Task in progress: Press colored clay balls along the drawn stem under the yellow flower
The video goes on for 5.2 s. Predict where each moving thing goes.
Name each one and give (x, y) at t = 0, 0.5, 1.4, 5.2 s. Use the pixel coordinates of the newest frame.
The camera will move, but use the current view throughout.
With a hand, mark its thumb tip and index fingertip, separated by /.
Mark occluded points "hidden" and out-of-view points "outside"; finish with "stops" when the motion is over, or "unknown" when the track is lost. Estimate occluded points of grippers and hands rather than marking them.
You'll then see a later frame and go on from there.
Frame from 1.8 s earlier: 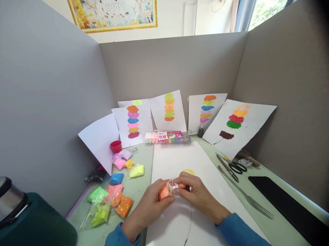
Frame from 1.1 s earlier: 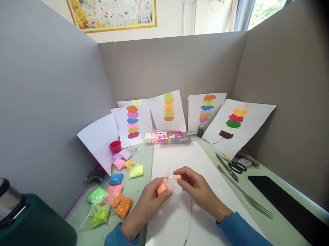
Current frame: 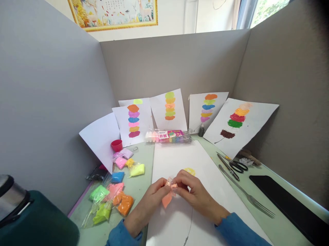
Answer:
bag of peach clay: (168, 196) (166, 198) (165, 189) (132, 184)
left hand: (171, 186)/(167, 193) (173, 189)/(170, 193) (167, 179)/(169, 182) unknown
right hand: (174, 186)/(173, 190) (173, 191)/(168, 190) (185, 172)/(182, 172) (182, 178)/(179, 184)

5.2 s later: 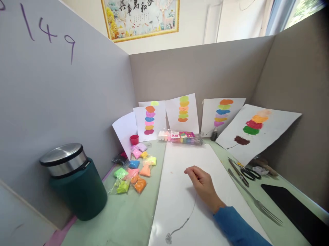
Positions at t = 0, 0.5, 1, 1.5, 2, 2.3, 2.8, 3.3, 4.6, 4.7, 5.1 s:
right hand: (189, 170)/(186, 175) (189, 170)/(187, 176) (195, 163)/(193, 161) (187, 171)/(180, 163) (178, 181)/(174, 165) (176, 183)/(174, 164) (173, 186)/(171, 165) (176, 181)/(173, 163) (181, 177)/(173, 167) (180, 179)/(172, 168) (182, 175)/(175, 167)

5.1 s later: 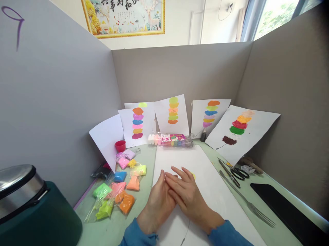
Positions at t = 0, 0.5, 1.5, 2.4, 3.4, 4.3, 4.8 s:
small peach clay ball: hidden hidden hidden (195, 175) (191, 185) (191, 186) (191, 188)
left hand: (166, 169)/(180, 173) (177, 180)/(180, 181) (177, 179)/(180, 186) (175, 184)/(175, 191) (173, 190)/(176, 193) stops
right hand: (175, 186)/(167, 178) (180, 183)/(172, 179) (177, 186)/(174, 182) (196, 174)/(193, 171) (194, 186)/(191, 186) (193, 186)/(191, 185) (196, 182)/(194, 184)

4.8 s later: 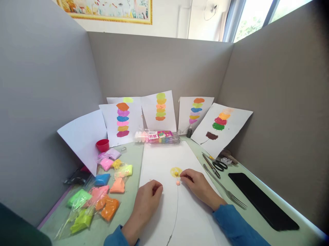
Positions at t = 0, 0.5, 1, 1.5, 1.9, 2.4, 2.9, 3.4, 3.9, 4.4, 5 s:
bag of peach clay: (118, 185) (118, 185) (122, 180) (125, 174) (129, 169) (154, 182) (156, 183) (157, 182) (156, 186) (153, 184) (153, 190)
left hand: (160, 187)/(162, 190) (159, 188)/(162, 189) (127, 172)/(125, 167) (120, 171)/(122, 162) (133, 169)/(128, 154) (154, 185)/(158, 165) (159, 186)/(158, 169) (161, 185)/(160, 170) (163, 190)/(164, 174) (161, 190)/(161, 175) (163, 194)/(166, 186)
right hand: (183, 177)/(181, 180) (185, 173)/(182, 175) (185, 170)/(187, 183) (185, 170)/(187, 183) (187, 167)/(187, 177) (163, 179)/(162, 187) (167, 175)/(167, 186) (168, 178)/(169, 185) (166, 186)/(167, 189) (165, 183)/(167, 183) (164, 188)/(159, 188)

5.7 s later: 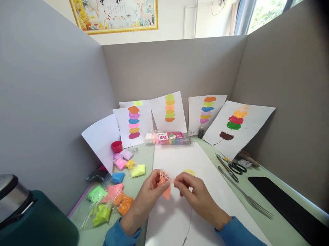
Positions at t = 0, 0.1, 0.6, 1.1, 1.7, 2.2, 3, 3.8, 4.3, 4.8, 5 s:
bag of peach clay: (166, 187) (168, 193) (165, 187) (168, 191) (169, 197) (169, 199) (168, 200) (141, 179) (132, 185) (138, 182) (138, 183)
left hand: (171, 181)/(169, 181) (175, 188)/(170, 186) (173, 190)/(170, 186) (175, 192)/(174, 189) (171, 182)/(172, 185) (173, 184)/(174, 190) (171, 183)/(172, 189) (137, 173)/(137, 167) (163, 184)/(168, 181) (135, 180)/(136, 177) (134, 184)/(136, 179)
right hand: (176, 184)/(177, 187) (182, 177)/(183, 185) (178, 182)/(176, 186) (177, 182)/(182, 191) (178, 182)/(178, 190) (177, 185)/(179, 192) (175, 185)/(176, 192) (242, 181)/(246, 188) (252, 182)/(255, 191) unknown

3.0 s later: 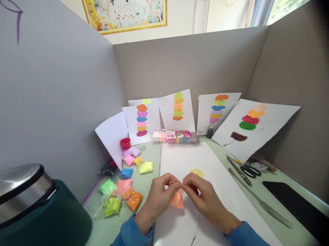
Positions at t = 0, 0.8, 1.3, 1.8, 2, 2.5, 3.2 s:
bag of peach clay: (177, 198) (148, 176) (140, 182) (146, 179) (146, 180) (166, 178) (175, 194)
left hand: (179, 182)/(180, 188) (144, 170)/(145, 165) (171, 182)/(175, 180) (143, 177)/(143, 173) (141, 181)/(144, 176) (173, 181)/(170, 178) (177, 181)/(175, 185)
right hand: (184, 184)/(185, 191) (256, 184)/(260, 192) (267, 187)/(271, 196) unknown

